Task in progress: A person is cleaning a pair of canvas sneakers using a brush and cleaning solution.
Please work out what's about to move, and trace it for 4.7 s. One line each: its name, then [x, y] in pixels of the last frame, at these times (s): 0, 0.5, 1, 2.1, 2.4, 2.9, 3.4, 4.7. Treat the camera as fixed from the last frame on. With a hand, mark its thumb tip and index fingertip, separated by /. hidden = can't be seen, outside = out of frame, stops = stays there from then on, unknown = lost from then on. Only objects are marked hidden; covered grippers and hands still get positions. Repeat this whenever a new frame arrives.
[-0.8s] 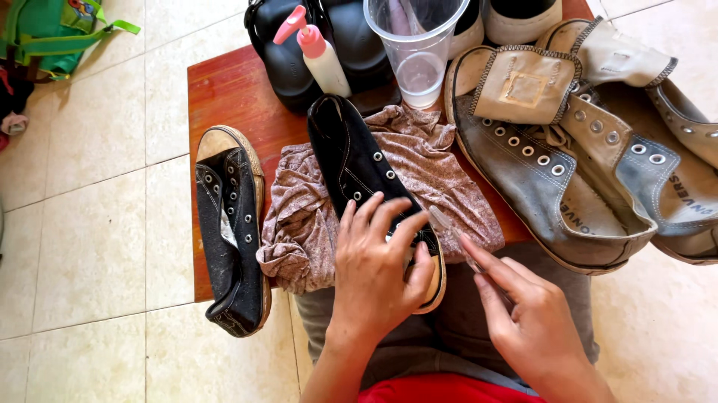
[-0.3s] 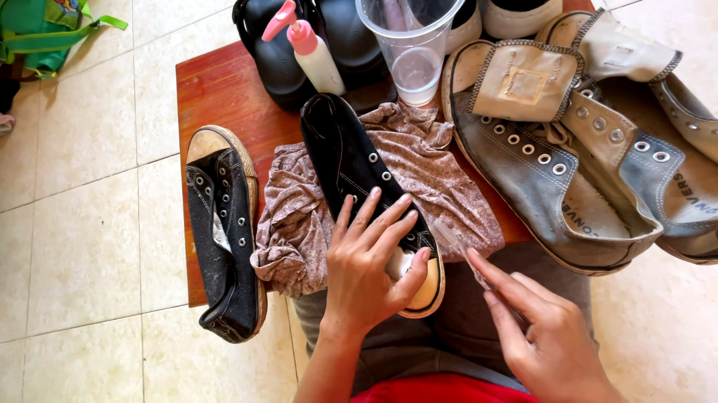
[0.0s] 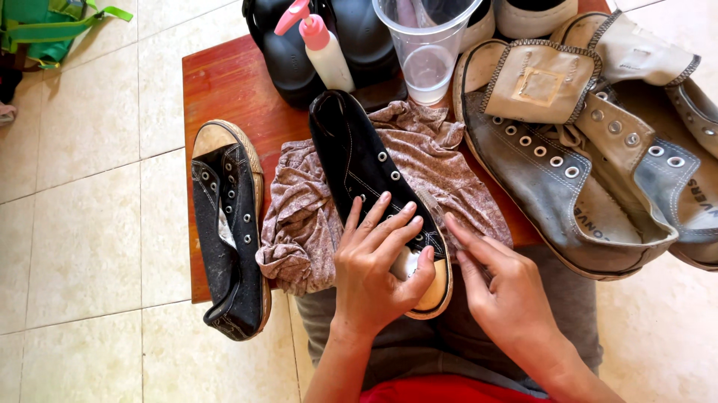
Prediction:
black canvas sneaker: [377, 197] [374, 195] [372, 195] [370, 199] [370, 202] [373, 203] [372, 201] [390, 221]
clear toothbrush: [444, 224] [438, 227] [448, 233] [457, 234] [434, 205] [428, 207] [436, 214] [466, 260]
left hand: [428, 248]/[423, 225] [426, 248]/[419, 228] [423, 249]/[418, 228] [424, 251]/[417, 231] [424, 252]/[417, 232] [425, 253]/[421, 230] [430, 252]/[419, 231] [405, 213]/[391, 195]
right hand: [460, 257]/[446, 219] [457, 260]/[443, 220] [468, 270]/[452, 231] [475, 274]/[459, 232] [452, 239]/[435, 197] [446, 243]/[431, 199] [451, 241]/[434, 202] [478, 292]/[465, 252]

